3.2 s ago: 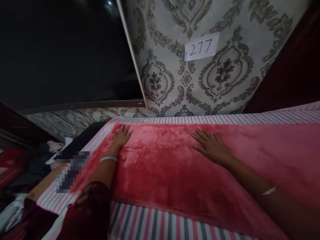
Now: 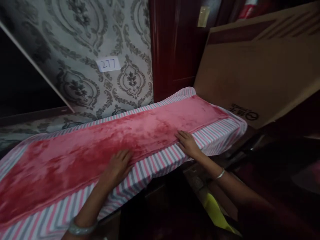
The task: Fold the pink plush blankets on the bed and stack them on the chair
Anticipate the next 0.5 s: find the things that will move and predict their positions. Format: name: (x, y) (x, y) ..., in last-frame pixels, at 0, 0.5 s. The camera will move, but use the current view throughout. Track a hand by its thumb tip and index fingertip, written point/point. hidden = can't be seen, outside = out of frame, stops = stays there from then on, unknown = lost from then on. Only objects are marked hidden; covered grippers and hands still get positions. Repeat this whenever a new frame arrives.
left hand: (130, 164)/(131, 155) (132, 156)/(137, 151)
right hand: (177, 143)/(174, 135) (183, 135)/(177, 132)

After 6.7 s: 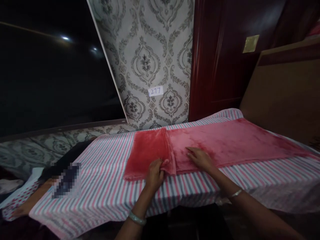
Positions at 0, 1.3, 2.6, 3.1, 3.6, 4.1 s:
pink plush blanket: (205, 147) (197, 148) (195, 146) (194, 147) (195, 148) (200, 147)
left hand: (160, 170)/(165, 162) (174, 169)/(178, 166) (177, 168)/(180, 167) (177, 169)/(180, 166) (174, 170)/(175, 163) unknown
right hand: (187, 154)/(185, 149) (170, 136)/(171, 137) (167, 133)/(164, 126) (170, 136)/(169, 130) (172, 150)/(172, 138) (173, 154)/(173, 142)

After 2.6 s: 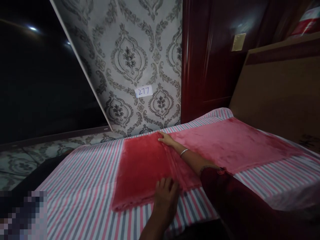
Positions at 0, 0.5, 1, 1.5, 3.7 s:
left hand: (175, 187)/(178, 184) (175, 187)/(178, 183) (172, 192)/(172, 182) unknown
right hand: (160, 140)/(156, 132) (162, 142)/(161, 135) (166, 161)/(165, 145) (168, 165)/(167, 151) (249, 169)/(246, 161)

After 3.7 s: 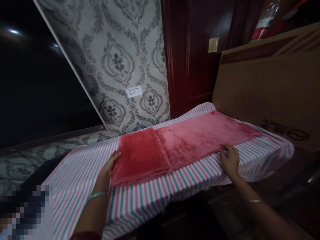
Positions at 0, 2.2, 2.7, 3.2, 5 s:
pink plush blanket: (180, 145) (153, 156) (155, 152) (155, 148) (146, 158)
left hand: (117, 155)/(116, 154) (98, 147)/(95, 150) (136, 145)/(135, 139) (163, 155)/(164, 146) (152, 133)/(152, 128)
right hand: (221, 150)/(219, 145) (211, 127)/(215, 129) (214, 129)/(219, 131) (219, 129)/(223, 132) (170, 163)/(161, 156)

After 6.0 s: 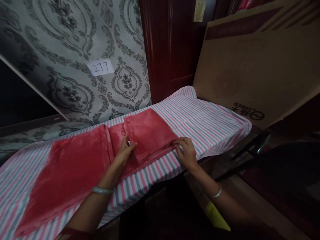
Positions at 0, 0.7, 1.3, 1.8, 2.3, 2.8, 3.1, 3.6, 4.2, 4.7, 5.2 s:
right hand: (176, 146)/(172, 144) (177, 142)/(173, 133) (176, 143)/(171, 134) (175, 143)/(173, 134) (175, 139)/(170, 129) (143, 161)/(133, 150) (143, 160)/(133, 150) (147, 143)/(144, 136) (156, 147)/(154, 135) (156, 146)/(154, 135) (157, 144)/(155, 133)

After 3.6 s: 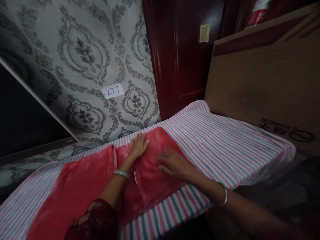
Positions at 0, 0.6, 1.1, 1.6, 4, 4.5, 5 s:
pink plush blanket: (122, 180) (122, 180) (122, 180) (122, 180) (77, 210) (78, 208) (44, 236)
left hand: (148, 140)/(144, 133) (164, 151)/(160, 141) (129, 155)/(127, 146) (124, 172)/(118, 163) (39, 215)/(40, 208) (25, 239)/(42, 225) (18, 226)/(28, 207)
right hand: (158, 171)/(154, 161) (168, 173)/(165, 157) (168, 173)/(166, 158) (169, 169)/(166, 155) (165, 170)/(162, 166) (165, 170)/(163, 166) outside/(64, 204)

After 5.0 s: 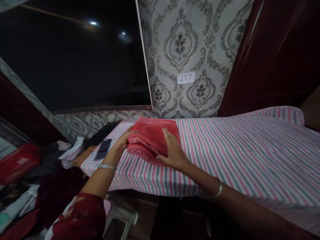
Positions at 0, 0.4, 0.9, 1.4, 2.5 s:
pink plush blanket: (154, 139) (160, 137) (186, 131) (190, 120) (187, 150)
left hand: (140, 131)/(140, 127) (141, 130)/(139, 123) (152, 148)/(148, 128) (157, 112)/(157, 107) (160, 156)/(156, 159)
right hand: (158, 154)/(163, 130) (151, 143)/(146, 123) (200, 119)/(198, 93) (228, 96)/(225, 81) (230, 164)/(228, 157)

